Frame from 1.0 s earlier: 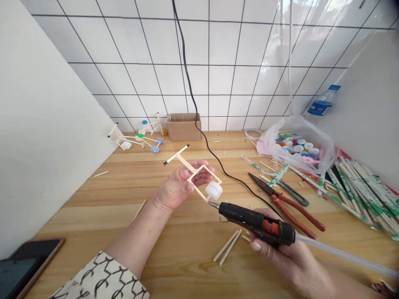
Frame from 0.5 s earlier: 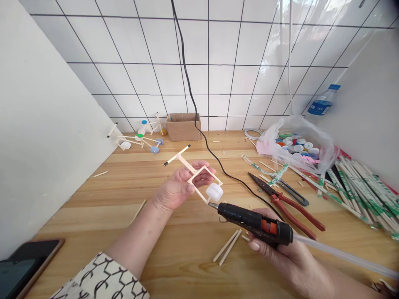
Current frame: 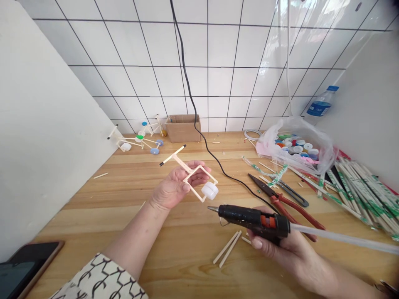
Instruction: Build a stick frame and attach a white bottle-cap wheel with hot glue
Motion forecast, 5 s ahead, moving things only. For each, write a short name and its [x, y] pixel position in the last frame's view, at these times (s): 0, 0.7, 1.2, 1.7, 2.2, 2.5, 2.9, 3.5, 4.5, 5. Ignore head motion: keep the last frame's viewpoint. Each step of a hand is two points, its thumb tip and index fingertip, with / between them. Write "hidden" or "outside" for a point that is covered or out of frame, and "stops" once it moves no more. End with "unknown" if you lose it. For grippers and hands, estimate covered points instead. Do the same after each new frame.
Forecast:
wooden stick frame with white bottle-cap wheel: [192, 174] [194, 178] [195, 180] [196, 180] [195, 180] [194, 178] [196, 181] [195, 179] stops
black hot glue gun: [254, 221] [265, 205] [263, 209] [262, 209] [263, 209] [263, 209] [261, 210] [262, 211] [261, 210] [261, 201]
left hand: [193, 190]/[203, 164] [192, 196]/[204, 169] [193, 199]/[207, 171] [193, 199]/[207, 171] [193, 199]/[207, 171] [192, 197]/[206, 170] [195, 202]/[208, 172] [192, 199]/[206, 170] [193, 197]/[205, 169] [189, 198]/[205, 171]
right hand: [252, 239]/[246, 229] [258, 219]/[259, 219] [258, 225]/[256, 220] [257, 226]/[255, 222] [257, 225]/[253, 218] [257, 224]/[251, 211] [257, 225]/[251, 212] [257, 226]/[252, 214] [256, 224]/[252, 215] [257, 214]/[256, 220]

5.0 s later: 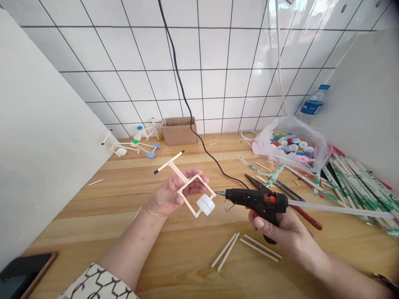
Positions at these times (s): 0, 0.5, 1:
black hot glue gun: [257, 202] [263, 196] [271, 201]
left hand: [183, 203]/[200, 173] [189, 204]/[204, 176] [194, 199]/[204, 174]
right hand: [253, 215]/[253, 221] [259, 210]/[257, 218] [265, 216]/[261, 223]

